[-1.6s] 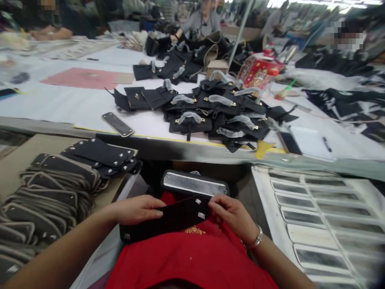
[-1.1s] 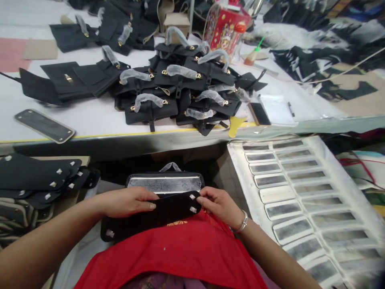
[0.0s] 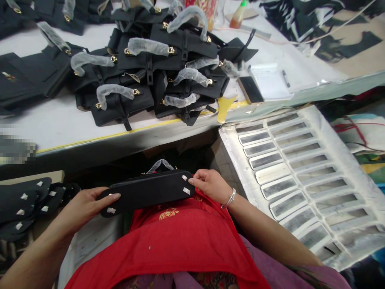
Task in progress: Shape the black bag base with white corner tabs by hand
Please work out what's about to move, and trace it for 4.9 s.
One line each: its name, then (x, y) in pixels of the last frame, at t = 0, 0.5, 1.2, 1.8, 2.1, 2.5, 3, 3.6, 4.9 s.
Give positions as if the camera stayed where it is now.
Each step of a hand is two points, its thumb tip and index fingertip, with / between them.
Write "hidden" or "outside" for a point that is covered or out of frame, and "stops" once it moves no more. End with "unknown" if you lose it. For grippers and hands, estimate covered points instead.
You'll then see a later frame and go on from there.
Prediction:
left hand: (121, 194)/(119, 199) (122, 195)/(119, 199) (104, 196)/(100, 204) (99, 195)/(99, 202) (101, 195)/(100, 201) (124, 194)/(124, 178) (183, 203)/(182, 174) (184, 200)/(185, 175) (153, 201)/(145, 175)
right hand: (190, 180)/(195, 185) (189, 181)/(195, 186) (184, 181)/(192, 187) (181, 183)/(190, 187) (179, 182)/(189, 187) (185, 180)/(192, 187) (189, 183)/(195, 187) (190, 183)/(196, 188) (180, 182)/(187, 176)

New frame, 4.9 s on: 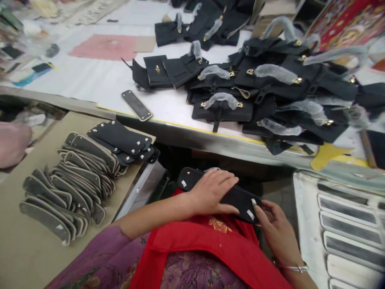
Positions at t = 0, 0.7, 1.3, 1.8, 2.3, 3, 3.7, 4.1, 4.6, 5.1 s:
black base panel with white corner tabs: (224, 194) (214, 193) (214, 192) (210, 189) (211, 192) (211, 190) (213, 190) (212, 190) (208, 188) (209, 190)
black handbag body with wrapped handle: hidden (217, 177) (215, 177) (215, 173) (214, 186) (212, 206) (209, 207) (208, 207) (212, 179) (213, 178)
left hand: (234, 207)/(233, 180) (181, 176)/(176, 179) (182, 175)/(177, 178) (182, 174)/(174, 175) (180, 178)/(174, 176) (200, 202)/(209, 172) (203, 202)/(209, 174) (204, 201)/(205, 172) (202, 201)/(205, 169) (201, 181)/(204, 172)
right hand: (256, 206)/(259, 204) (249, 204)/(254, 202) (248, 204)/(253, 202) (226, 193)/(235, 179) (175, 186)/(184, 167) (217, 211)/(226, 177) (219, 209)/(226, 182) (218, 208)/(226, 180) (217, 207)/(215, 182) (218, 201)/(216, 181)

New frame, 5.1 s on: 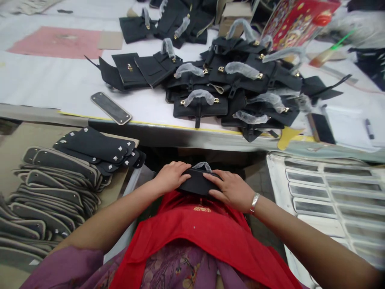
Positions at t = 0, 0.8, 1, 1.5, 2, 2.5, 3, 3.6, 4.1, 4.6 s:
black base panel with white corner tabs: (199, 182) (204, 185) (204, 185) (207, 183) (205, 186) (206, 185) (206, 191) (205, 185) (223, 183) (223, 180)
black handbag body with wrapped handle: (200, 171) (202, 202) (202, 201) (203, 201) (202, 201) (204, 201) (203, 207) (208, 202) (242, 202) (247, 196)
left hand: (190, 175)/(192, 167) (197, 169)/(192, 168) (195, 167)/(189, 167) (204, 173)/(202, 170) (202, 176)/(199, 167) (174, 172)/(177, 166) (170, 182)/(173, 170) (197, 194)/(196, 170) (233, 205)/(241, 172) (231, 201)/(239, 171)
right hand: (208, 191)/(204, 173) (217, 173)/(223, 175) (221, 173)/(226, 179) (216, 173)/(218, 173) (220, 175)/(223, 180) (241, 189)/(236, 181) (243, 200)/(242, 186) (232, 189)/(224, 192) (244, 205)/(239, 195) (241, 197)/(236, 191)

